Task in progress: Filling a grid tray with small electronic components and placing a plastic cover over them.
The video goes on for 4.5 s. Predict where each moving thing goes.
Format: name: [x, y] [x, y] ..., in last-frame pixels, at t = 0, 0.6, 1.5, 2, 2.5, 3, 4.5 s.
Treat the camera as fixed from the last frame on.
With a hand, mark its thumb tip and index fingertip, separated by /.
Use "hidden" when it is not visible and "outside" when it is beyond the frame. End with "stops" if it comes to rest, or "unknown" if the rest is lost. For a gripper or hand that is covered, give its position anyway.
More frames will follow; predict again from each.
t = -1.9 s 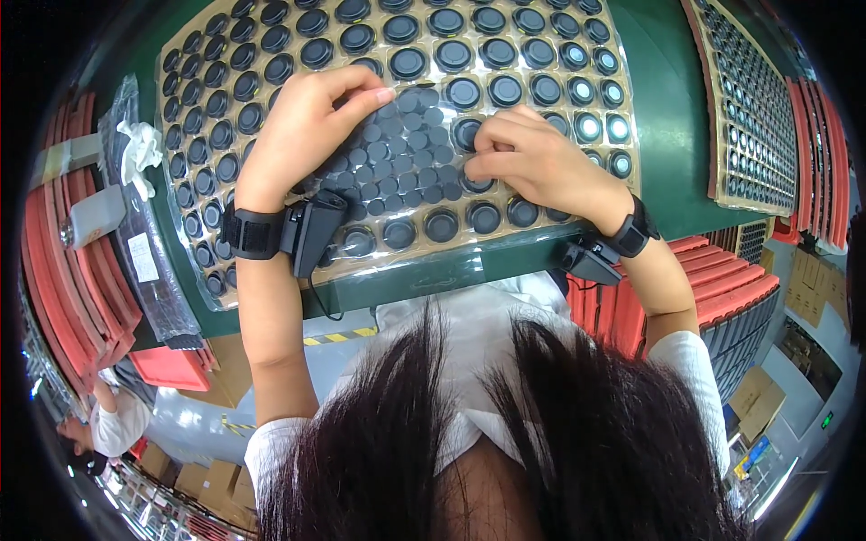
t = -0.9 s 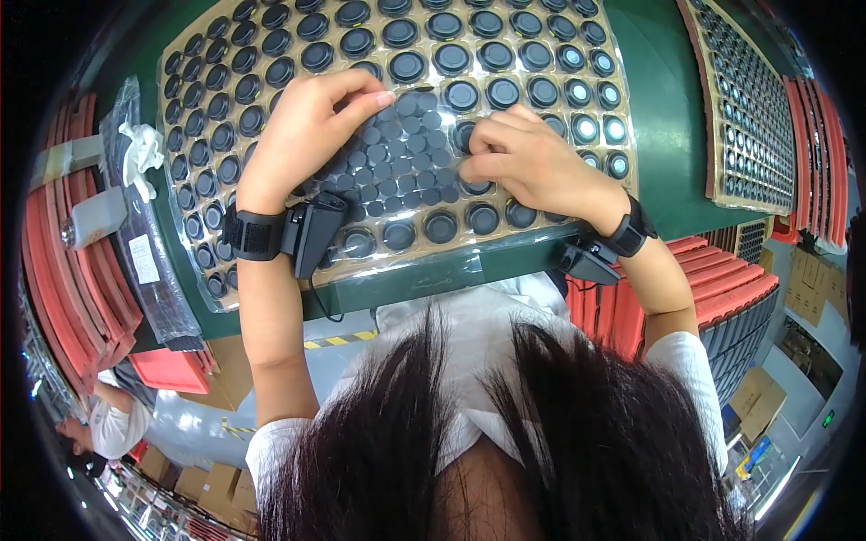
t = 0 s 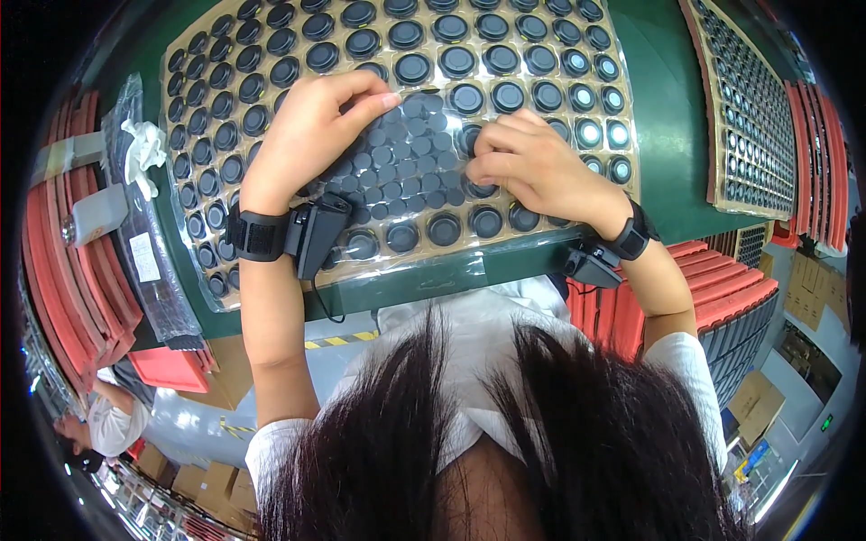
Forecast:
clear plastic sheet of black adhesive dots: [399, 169] [401, 169] [401, 170] [401, 170] [400, 169] [401, 170] [381, 193]
left hand: [392, 102]/[380, 99] [394, 101]/[382, 99] [388, 102]/[382, 98] [387, 102]/[381, 98] [393, 101]/[381, 99] [392, 100]/[380, 98] [378, 113]/[367, 113]
right hand: [495, 177]/[482, 178] [498, 178]/[486, 175] [479, 203]/[480, 177] unknown

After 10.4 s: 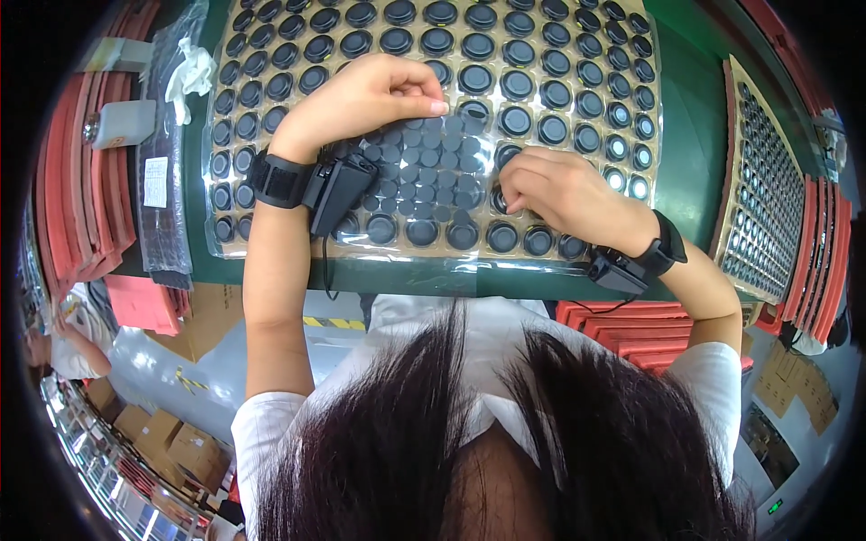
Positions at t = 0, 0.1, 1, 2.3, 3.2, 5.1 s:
clear plastic sheet of black adhesive dots: [421, 185] [418, 181] [410, 176] [420, 175] [435, 154] [402, 145]
left hand: [443, 109]/[433, 110] [439, 105]/[429, 106] [420, 113]/[417, 110] [423, 114]/[418, 111] [443, 88]/[437, 83] [427, 74]/[412, 74]

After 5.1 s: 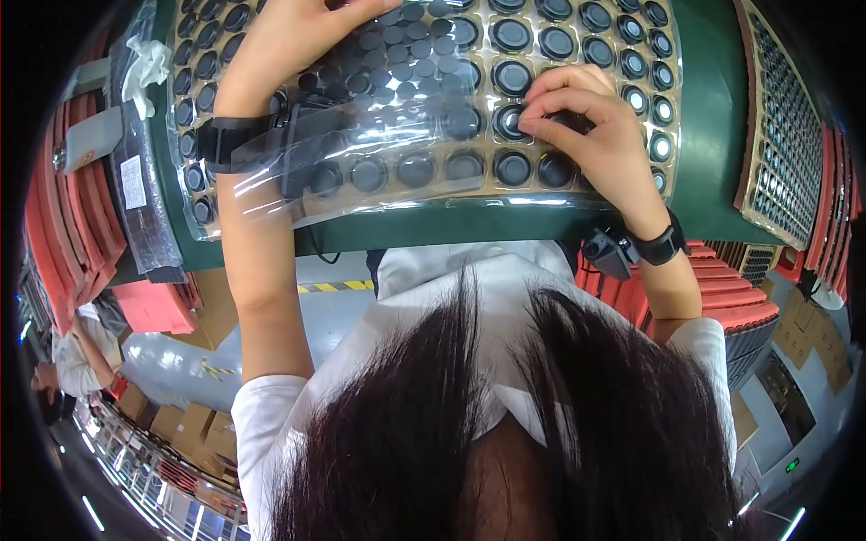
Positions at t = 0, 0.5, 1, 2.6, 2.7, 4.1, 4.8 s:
clear plastic sheet of black adhesive dots: [379, 84] [383, 88] [384, 85] [581, 198] [586, 195] [571, 198] [566, 198]
black round adhesive dot: hidden hidden hidden [609, 137] [617, 134] [621, 139] [630, 139]
left hand: [395, 3]/[379, 7] [400, 5]/[381, 10] [401, 5]/[382, 10] [597, 132]/[582, 126] [605, 131]/[590, 126] [588, 147]/[579, 136] [586, 147]/[577, 136]
right hand: [533, 125]/[534, 113] [531, 124]/[534, 115] [531, 118]/[530, 99] [623, 144]/[630, 140] [626, 146]/[634, 142] [630, 146]/[638, 137] [620, 176]/[633, 167]

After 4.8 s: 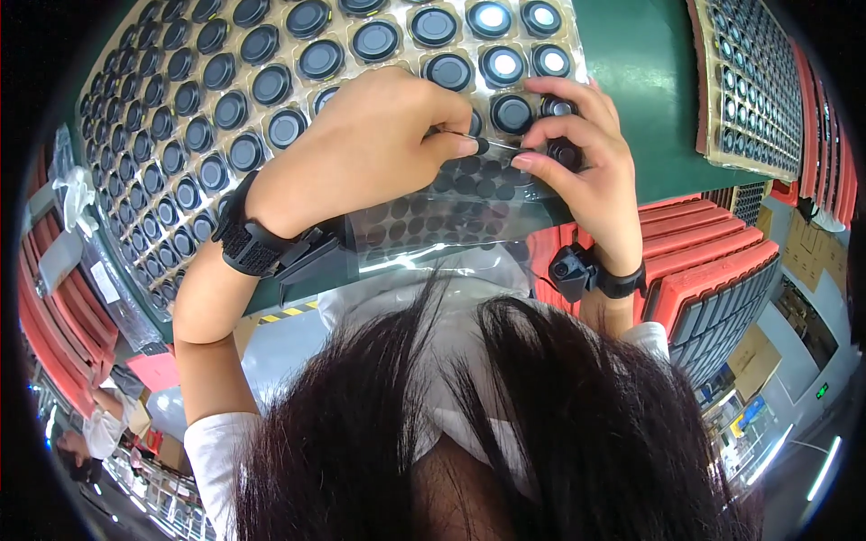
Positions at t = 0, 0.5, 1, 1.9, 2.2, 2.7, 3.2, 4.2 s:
clear plastic sheet of black adhesive dots: [447, 210] [445, 212] [444, 212] [444, 210] [443, 211] [453, 193] stops
black round adhesive dot: [522, 153] [566, 114] [563, 109] stops
right hand: [519, 159]/[533, 143] [574, 123]/[579, 117] [570, 116]/[577, 108] [569, 132]/[597, 100] [475, 159]/[485, 123] [512, 142]/[526, 118] [503, 134]/[517, 118] [509, 127]/[513, 119]

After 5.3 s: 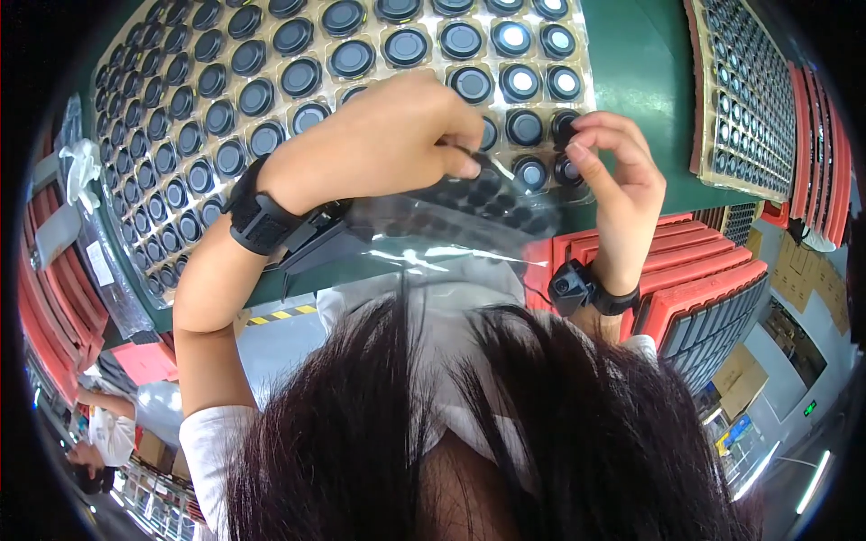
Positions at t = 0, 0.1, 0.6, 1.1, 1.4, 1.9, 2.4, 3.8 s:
clear plastic sheet of black adhesive dots: [453, 216] [433, 227] [434, 229] stops
black round adhesive dot: [568, 139] [549, 158] [535, 169] [528, 172] stops
right hand: [568, 149]/[576, 141] [553, 164]/[558, 156] [543, 179]/[548, 170] [537, 178]/[547, 171] [540, 178]/[549, 173] [542, 182]/[548, 176] [540, 184]/[548, 173] [537, 170]/[554, 146]

